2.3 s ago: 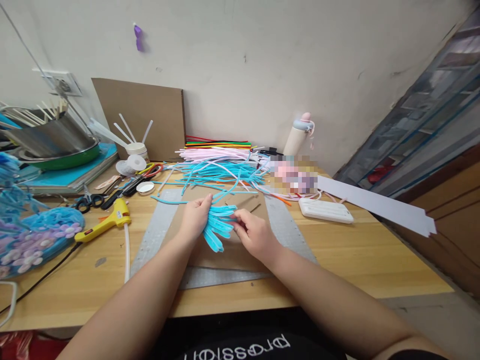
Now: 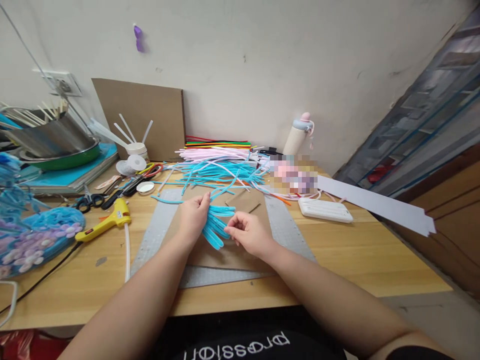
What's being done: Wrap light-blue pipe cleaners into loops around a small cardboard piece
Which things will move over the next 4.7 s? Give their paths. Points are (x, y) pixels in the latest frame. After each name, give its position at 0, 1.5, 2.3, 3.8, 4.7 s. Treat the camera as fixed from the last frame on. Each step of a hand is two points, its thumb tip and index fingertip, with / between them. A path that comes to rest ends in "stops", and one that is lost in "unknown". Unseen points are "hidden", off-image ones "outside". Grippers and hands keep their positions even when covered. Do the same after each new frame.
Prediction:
right hand: (226, 229)/(230, 231) (227, 228)/(228, 235) (230, 222)/(231, 221) (230, 220)/(229, 227) (228, 222)/(231, 238)

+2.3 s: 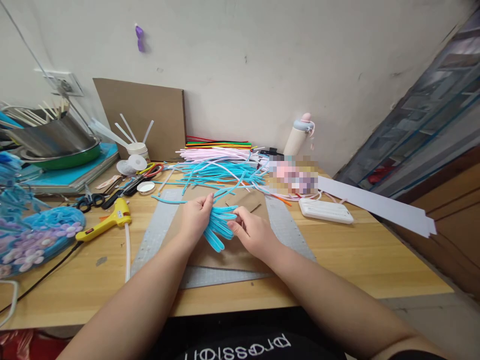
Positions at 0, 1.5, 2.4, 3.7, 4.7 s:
looped light-blue pipe cleaner piece: (217, 225) (219, 227) (217, 227) (237, 240) (230, 235)
left hand: (213, 195)/(205, 212) (214, 196)/(206, 213) (211, 195)/(203, 211) (230, 204)/(231, 222) (231, 211)/(229, 214)
right hand: (231, 223)/(232, 221) (231, 220)/(229, 227) (228, 222)/(231, 239) (237, 210)/(238, 215) (236, 216)/(234, 213)

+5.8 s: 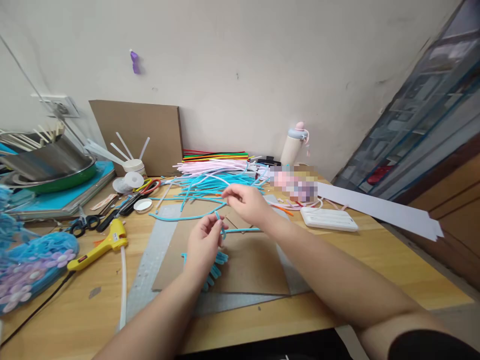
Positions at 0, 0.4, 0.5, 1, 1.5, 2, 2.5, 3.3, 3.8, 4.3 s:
looped light-blue pipe cleaner piece: (213, 265) (214, 263) (215, 262) (212, 269) (212, 268) (192, 258) stops
single light-blue pipe cleaner: (187, 218) (177, 221) (178, 219) (250, 218) (261, 231) (278, 242) (279, 243) (276, 250) stops
left hand: (224, 220)/(224, 220) (216, 220)/(220, 223) (216, 221)/(221, 225) (222, 217)/(220, 214) (229, 222)/(227, 219) (241, 230)/(239, 228) (241, 231)/(238, 229) (238, 238)/(244, 240) (236, 237)/(239, 239) (236, 241)/(249, 230)
right hand: (230, 201)/(221, 200) (183, 222)/(183, 220) (186, 217)/(184, 216) (254, 218)/(253, 223) (246, 230)/(242, 226) (247, 232)/(247, 236) (244, 231)/(241, 231) (244, 229)/(248, 235) (239, 234)/(245, 234) (244, 239)/(244, 238)

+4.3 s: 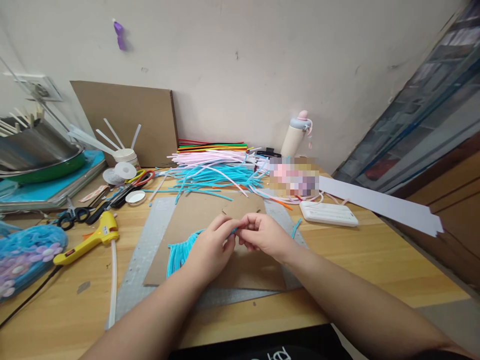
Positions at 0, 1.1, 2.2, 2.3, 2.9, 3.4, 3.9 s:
looped light-blue pipe cleaner piece: (180, 255) (173, 252) (181, 262) (181, 262) (173, 251) stops
single light-blue pipe cleaner: (274, 248) (272, 262) (281, 260) (281, 260) (281, 254) (281, 255) (276, 257)
left hand: (230, 236)/(245, 225) (231, 235)/(232, 239) (192, 242)/(188, 236) (192, 244)/(189, 236) (233, 244)/(233, 243) (229, 241)/(232, 243) (228, 237)/(232, 239)
right hand: (239, 235)/(239, 233) (240, 235)/(242, 244) (238, 239)/(243, 247) (240, 241)/(241, 248) (239, 240)/(237, 243) (239, 239)/(237, 238) (236, 237)/(237, 238)

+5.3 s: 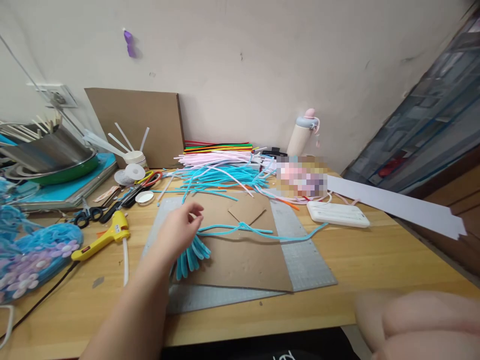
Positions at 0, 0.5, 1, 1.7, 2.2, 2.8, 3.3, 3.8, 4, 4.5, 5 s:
looped light-blue pipe cleaner piece: (193, 254) (189, 259) (190, 243) (194, 234) (192, 233) (182, 240) stops
single light-blue pipe cleaner: (289, 240) (296, 239) (299, 246) (296, 246) (286, 254) (283, 255) (285, 256) (285, 257) (284, 262) (282, 261) (284, 218)
left hand: (204, 217)/(204, 214) (201, 241)/(197, 231) (203, 222)/(197, 225) (203, 213)/(196, 214) (200, 212)/(194, 215) (239, 238)/(242, 236) (236, 236)/(244, 237) (235, 235)/(236, 237) (234, 234)/(238, 237) (236, 236)/(239, 239) (230, 238)/(235, 241)

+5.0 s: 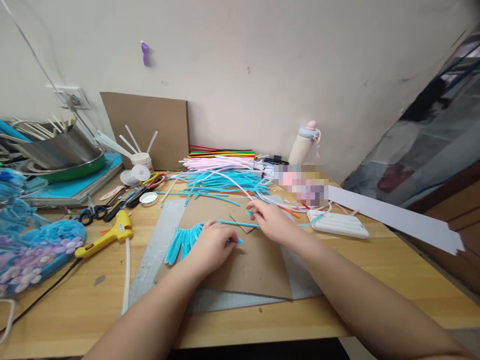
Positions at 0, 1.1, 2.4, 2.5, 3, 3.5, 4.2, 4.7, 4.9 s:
looped light-blue pipe cleaner piece: (184, 243) (182, 245) (182, 246) (182, 246) (182, 246) (182, 247) (173, 245) stops
single light-blue pipe cleaner: (287, 224) (234, 211) stops
bunch of pale pink pipe cleaners: (221, 162) (217, 166) (217, 166) (217, 167) (214, 148) (214, 175) (219, 175) stops
single pale pink pipe cleaner: hidden hidden hidden hidden hidden hidden (266, 224) (274, 243) (273, 244)
left hand: (232, 242)/(237, 246) (232, 249)/(236, 250) (232, 249)/(236, 250) (232, 250)/(236, 251) (232, 251)/(236, 250) (233, 250)/(236, 250) (222, 218)/(224, 218) (225, 219)/(220, 218) (227, 221)/(227, 216)
right hand: (257, 213)/(248, 210) (219, 168)/(220, 163) (212, 168)/(213, 164) (212, 175)/(212, 169) (205, 148)/(205, 151) (212, 173)/(209, 175) (250, 218)/(246, 220) (248, 225)/(250, 229) (246, 229)/(247, 232)

